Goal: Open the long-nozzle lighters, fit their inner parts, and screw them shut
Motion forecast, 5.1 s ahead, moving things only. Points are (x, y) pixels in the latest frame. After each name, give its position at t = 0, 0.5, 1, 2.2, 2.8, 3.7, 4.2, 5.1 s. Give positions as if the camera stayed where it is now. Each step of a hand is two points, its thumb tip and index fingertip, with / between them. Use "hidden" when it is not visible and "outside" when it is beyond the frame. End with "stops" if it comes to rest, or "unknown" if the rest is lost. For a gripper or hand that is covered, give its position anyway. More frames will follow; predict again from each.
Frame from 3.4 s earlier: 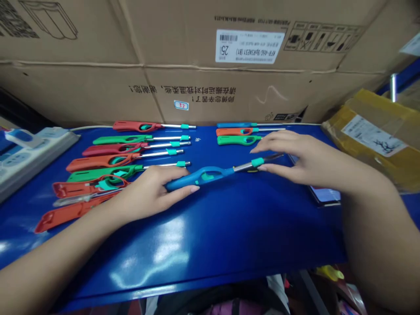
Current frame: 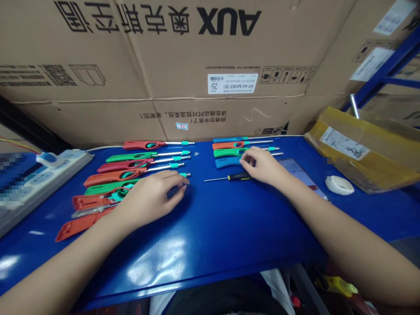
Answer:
orange lighter cover half: (82, 225) (82, 225) (82, 225) (130, 227) (198, 239) (196, 231) stops
orange lighter body half: (97, 200) (96, 200) (168, 206) (209, 197) (203, 195) (209, 182) (209, 187) (204, 197)
clear gas cartridge: (87, 212) (87, 212) (87, 212) (87, 212) (144, 198) (215, 182) (222, 185) (213, 199)
metal lighter nozzle with wires: hidden (169, 186) (215, 202) (242, 197) hidden hidden hidden hidden
teal lighter trigger: (115, 197) hidden hidden (220, 196) (217, 193) (223, 183) (218, 184) (223, 197)
left hand: (185, 189)/(189, 186) (166, 189)/(168, 187) (203, 209)/(210, 194) (136, 213)/(140, 219) (215, 231)/(217, 229) (205, 206)/(212, 201) (198, 198)/(201, 194) (203, 201)/(208, 194)
right hand: (242, 161)/(243, 164) (236, 174)/(234, 172) (228, 203)/(228, 205) (235, 202)/(234, 203) (222, 202)/(219, 196) (230, 176)/(232, 176) (227, 173)/(235, 175) (219, 192)/(221, 194)

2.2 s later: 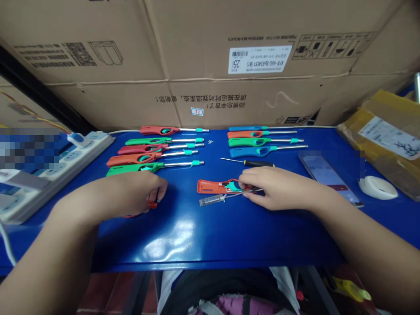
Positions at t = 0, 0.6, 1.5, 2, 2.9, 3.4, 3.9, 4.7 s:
orange lighter cover half: (146, 207) (209, 225) (207, 218) stops
orange lighter body half: (222, 186) (216, 184) (223, 171) (222, 175) (217, 185) (218, 187) (219, 187) (224, 191)
clear gas cartridge: (211, 200) (218, 189) (228, 171) (236, 175) (226, 188) (220, 170) (217, 170) (224, 176)
metal lighter nozzle with wires: (257, 189) hidden hidden hidden hidden hidden hidden (278, 189)
teal lighter trigger: (232, 186) (228, 183) (236, 173) (231, 174) (235, 187) (232, 186) (231, 184) (239, 197)
left hand: (151, 194)/(154, 200) (227, 220)/(229, 219) (218, 195)/(225, 190) (211, 186)/(214, 182) (215, 189)/(220, 183) (215, 194)/(220, 183) (218, 195)/(221, 184) (212, 233)/(211, 219)
right hand: (249, 194)/(248, 195) (235, 192)/(232, 186) (245, 167)/(248, 166) (243, 163)/(252, 165) (234, 182)/(235, 184) (237, 174)/(239, 172) (235, 184)/(239, 187) (230, 184)/(229, 176)

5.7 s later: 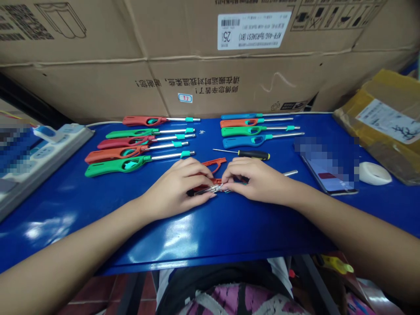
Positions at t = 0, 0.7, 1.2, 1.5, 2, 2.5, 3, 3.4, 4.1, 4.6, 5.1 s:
orange lighter body half: (211, 184) (214, 190) (218, 195) (221, 191) (218, 207) (212, 204) (214, 203) (212, 201) (215, 203) (217, 202) (215, 198)
clear gas cartridge: (210, 189) (207, 200) (207, 187) (202, 178) (202, 177) (204, 180) stops
metal lighter nozzle with wires: (270, 178) (253, 187) (255, 185) (259, 185) (257, 189) (264, 183) (261, 175) (269, 173) (263, 175) (263, 169) (262, 177)
teal lighter trigger: hidden (241, 188) (243, 187) (242, 191) (236, 196) (225, 194) (229, 195) (225, 195) (220, 176) stops
left hand: (212, 195)/(214, 190) (214, 205)/(215, 203) (209, 191)/(209, 190) (208, 180)/(211, 174) (198, 173)/(202, 171) (208, 213)/(202, 201) (206, 219)/(202, 200) (206, 210)/(202, 199) (204, 197)/(202, 191) (198, 171)/(200, 169) (205, 208)/(195, 199)
right hand: (222, 187)/(225, 187) (228, 200)/(232, 204) (232, 199)/(235, 196) (240, 203)/(236, 184) (241, 205)/(237, 196) (252, 192)/(255, 194) (249, 181)/(248, 176) (235, 197)/(239, 202) (247, 177)/(246, 177) (254, 173)/(254, 172) (250, 185)/(255, 181)

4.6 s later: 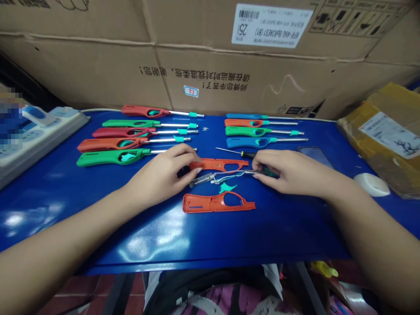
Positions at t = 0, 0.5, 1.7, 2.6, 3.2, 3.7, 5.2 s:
orange lighter body half: (218, 203) (216, 198) (214, 191) (212, 191) (214, 192) (216, 191) (213, 189)
metal lighter nozzle with wires: (268, 172) (268, 181) (266, 187) (260, 191) (249, 191) stops
left hand: (200, 169)/(201, 167) (205, 208)/(195, 198) (202, 199)/(201, 192) (202, 199)/(202, 192) (209, 199)/(215, 198) (207, 201)/(212, 205) (206, 197)/(204, 196)
right hand: (257, 176)/(257, 175) (254, 188)/(258, 184) (262, 189)/(261, 193) (255, 192)/(259, 195) (241, 198)/(239, 199) (241, 199)/(236, 197) (236, 192)/(239, 194)

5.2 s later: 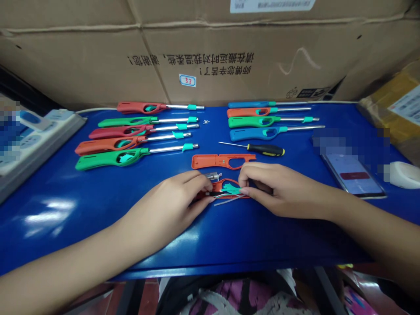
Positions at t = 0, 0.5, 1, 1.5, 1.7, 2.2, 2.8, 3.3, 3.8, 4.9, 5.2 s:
metal lighter nozzle with wires: (261, 188) (262, 191) (264, 199) (261, 199) (261, 197) (262, 193) (261, 201) hidden hidden hidden hidden
left hand: (210, 197)/(209, 196) (212, 194)/(217, 193) (215, 191)/(221, 191) (214, 193)/(223, 191) (214, 191)/(223, 191) (214, 191)/(222, 190) (215, 191)/(222, 190) (215, 189)/(221, 189) (211, 198)/(220, 193) (216, 196)/(223, 189) (217, 197)/(226, 188)
right hand: (244, 190)/(247, 194) (246, 191)/(248, 198) (246, 198)/(249, 203) (243, 195)/(245, 201) (244, 195)/(245, 199) (244, 191)/(245, 195) (242, 198)/(244, 203) (241, 194)/(244, 196) (242, 195)/(241, 195) (246, 193)/(246, 196) (248, 194)/(250, 197)

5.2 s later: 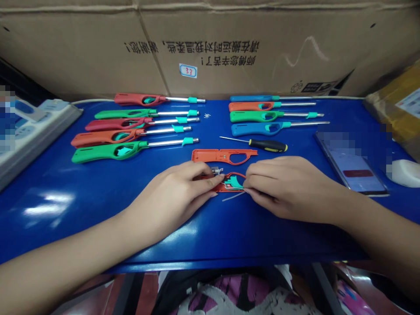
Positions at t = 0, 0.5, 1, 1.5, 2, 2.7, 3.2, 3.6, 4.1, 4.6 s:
left hand: (217, 192)/(226, 183) (216, 193)/(226, 184) (217, 192)/(227, 182) (213, 191)/(217, 179) (217, 192)/(223, 182) (218, 190)/(225, 178) (217, 190)/(226, 181) (217, 191)/(226, 180) (219, 190)/(232, 175) (218, 190)/(229, 174)
right hand: (249, 190)/(251, 193) (250, 189)/(251, 193) (248, 187)/(254, 190) (250, 188)/(254, 192) (251, 187)/(255, 192) (249, 186)/(252, 191) (250, 185)/(253, 191) (250, 185)/(252, 189) (255, 186)/(260, 191) (253, 186)/(258, 191)

